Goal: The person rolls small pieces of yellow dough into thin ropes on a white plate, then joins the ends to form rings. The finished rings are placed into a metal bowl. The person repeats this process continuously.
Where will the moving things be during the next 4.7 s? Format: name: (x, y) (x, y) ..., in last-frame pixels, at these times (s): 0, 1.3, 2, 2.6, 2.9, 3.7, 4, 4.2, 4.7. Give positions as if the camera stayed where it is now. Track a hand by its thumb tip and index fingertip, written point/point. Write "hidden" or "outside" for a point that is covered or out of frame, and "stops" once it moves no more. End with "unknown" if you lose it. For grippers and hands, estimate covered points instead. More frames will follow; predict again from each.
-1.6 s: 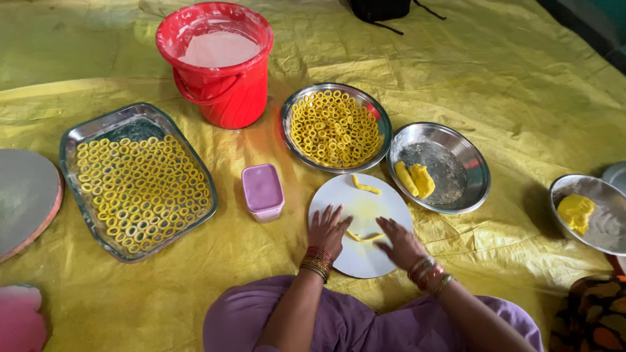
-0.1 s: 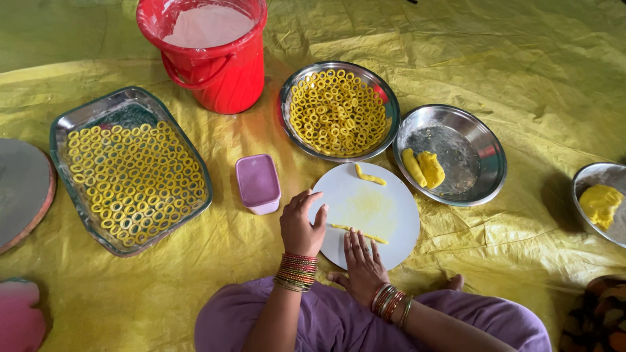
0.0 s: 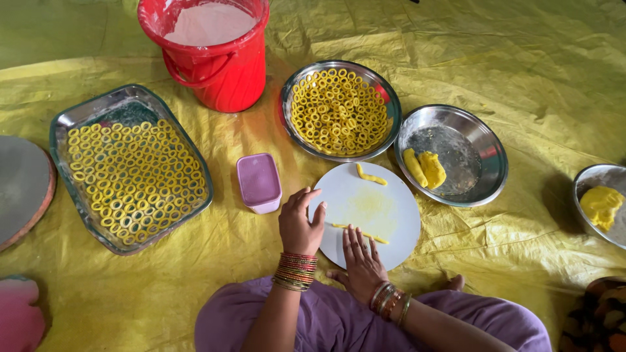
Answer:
thin yellow dough rope: (360, 233) (361, 234) (366, 238) (362, 219) (359, 216) (354, 228) (358, 220) (354, 226) (354, 223)
left hand: (322, 203)/(316, 190) (317, 202)/(311, 191) (320, 202)/(312, 191) (318, 207)/(312, 198) (320, 210)/(314, 201) stops
right hand: (328, 272)/(347, 230) (323, 267)/(344, 227) (323, 263)/(333, 223) (370, 234)/(393, 204) (349, 235)/(370, 204) (336, 266)/(362, 227) (346, 245)/(374, 212) (340, 262)/(366, 227) (347, 270)/(376, 235)

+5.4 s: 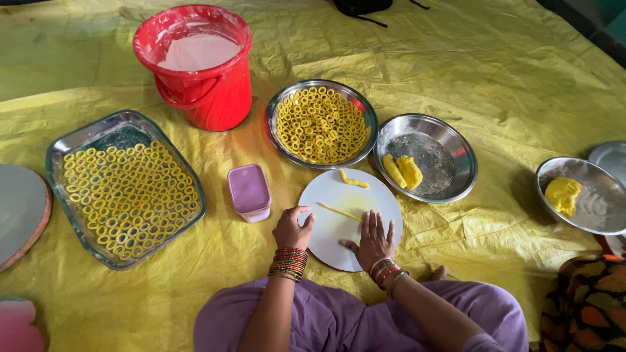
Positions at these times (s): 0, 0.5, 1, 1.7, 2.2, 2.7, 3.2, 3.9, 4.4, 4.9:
thin yellow dough rope: (345, 214) (340, 219) (340, 224) (340, 227) (340, 241) (342, 242) (344, 246) (348, 236) (356, 232) (362, 237)
left hand: (313, 216)/(307, 210) (312, 215)/(305, 208) (311, 216)/(303, 208) (311, 216)/(304, 208) (312, 219)/(306, 211) (309, 226)/(317, 217) (312, 233)/(316, 234) (337, 225)/(338, 220) (354, 224)/(352, 202) (353, 232)/(361, 212)
right hand: (339, 243)/(367, 216) (335, 260)/(364, 227) (338, 260)/(365, 229) (340, 263)/(368, 232) (361, 275)/(370, 257) (372, 246)/(379, 232) (359, 243)/(363, 232) (353, 243)/(347, 238) (359, 234)/(351, 223) (363, 234)/(359, 215)

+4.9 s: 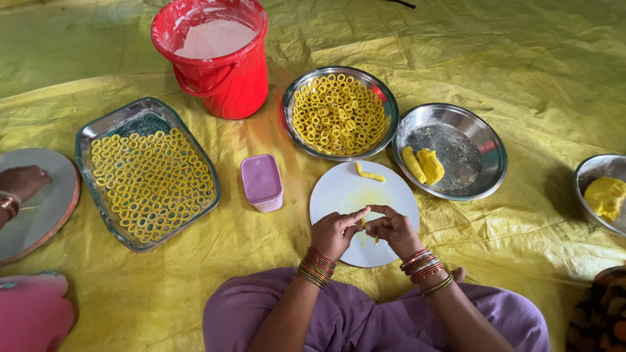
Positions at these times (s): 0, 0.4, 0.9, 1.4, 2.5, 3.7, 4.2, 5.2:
thin yellow dough rope: (370, 231) (372, 235) (361, 227) (357, 231) (361, 230) (361, 222) (367, 219) (363, 229)
left hand: (360, 226)/(369, 207) (355, 227)/(355, 200) (350, 218)/(344, 202) (353, 223)/(354, 213) (347, 223)/(349, 219) (353, 209)/(359, 207) (359, 219)/(368, 204) (351, 219)/(345, 200)
right hand: (372, 228)/(369, 209) (375, 228)/(369, 212) (368, 227)/(369, 214) (365, 229)/(359, 229) (379, 242)/(383, 229) (370, 225)/(363, 227) (373, 220)/(367, 223) (369, 230)/(367, 219)

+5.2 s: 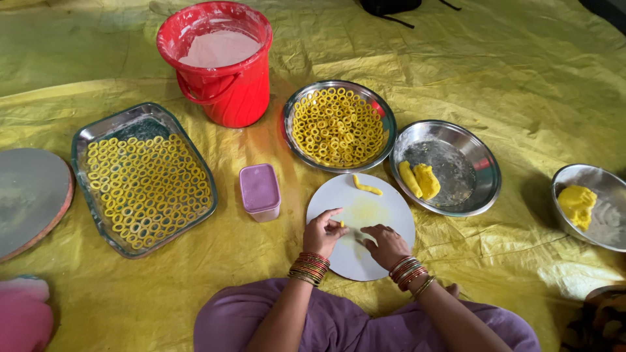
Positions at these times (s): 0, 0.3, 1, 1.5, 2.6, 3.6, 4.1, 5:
thick yellow dough piece: (366, 187) (366, 187) (366, 187) (366, 187) (369, 236) (361, 234) (360, 202) (347, 218)
small yellow dough rings: (341, 225) (354, 229) (360, 173) (364, 133) hidden hidden hidden hidden
left hand: (348, 230)/(342, 210) (353, 233)/(351, 214) (344, 233)/(339, 226) (326, 224)/(323, 213) (326, 229)/(325, 223) (317, 225)/(306, 216) (313, 215)/(302, 206) (315, 214)/(304, 204)
right hand: (365, 241)/(363, 229) (362, 236)/(352, 224) (362, 242)/(357, 242) (358, 141)/(358, 130) (373, 246)/(374, 234) (342, 274)/(359, 236) (350, 212)/(376, 189) (329, 253)/(346, 213)

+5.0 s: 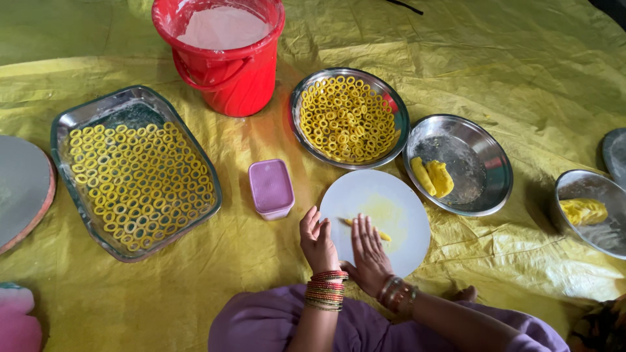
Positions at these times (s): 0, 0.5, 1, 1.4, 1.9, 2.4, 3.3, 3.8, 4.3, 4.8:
thick yellow dough piece: (366, 229) (372, 216) (373, 213) (374, 210) (363, 237) (370, 223) (362, 241) (373, 222) (380, 207) (383, 211)
left hand: (326, 221)/(314, 209) (281, 221)/(272, 209) (286, 218)/(276, 206) (296, 218)/(283, 206) (305, 216)/(291, 204) (310, 218)/(295, 207) stops
right hand: (340, 262)/(358, 220) (337, 219)/(364, 193) (372, 184)/(405, 167) (356, 213)/(382, 188) (348, 271)/(357, 234) (355, 243)/(381, 218) (337, 267)/(360, 229) (339, 207)/(370, 184) (363, 187)/(398, 174) (376, 196)/(409, 181)

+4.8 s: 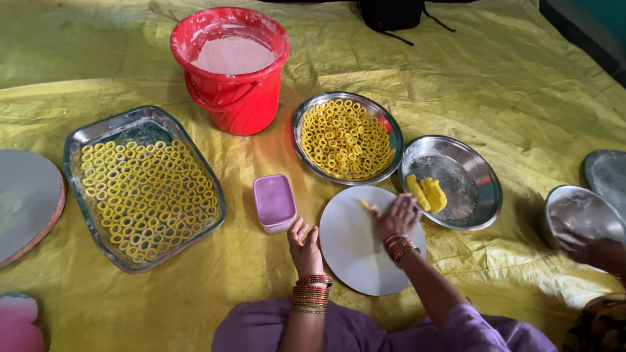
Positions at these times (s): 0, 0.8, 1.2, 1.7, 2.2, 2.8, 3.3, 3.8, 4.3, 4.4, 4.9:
thick yellow dough piece: (381, 218) (378, 228) (377, 219) (368, 245) (375, 238) (370, 243) (374, 237) (372, 221) (384, 215) (391, 213) (363, 248)
right hand: (374, 205)/(404, 191) (359, 224)/(387, 204) (368, 212)/(399, 196) (338, 273)/(361, 236) (330, 225)/(351, 201) (332, 243)/(344, 211) (329, 230)/(351, 203) (340, 211)/(366, 190) (369, 193)/(395, 176) (367, 207)/(394, 189) (361, 299)/(371, 258)

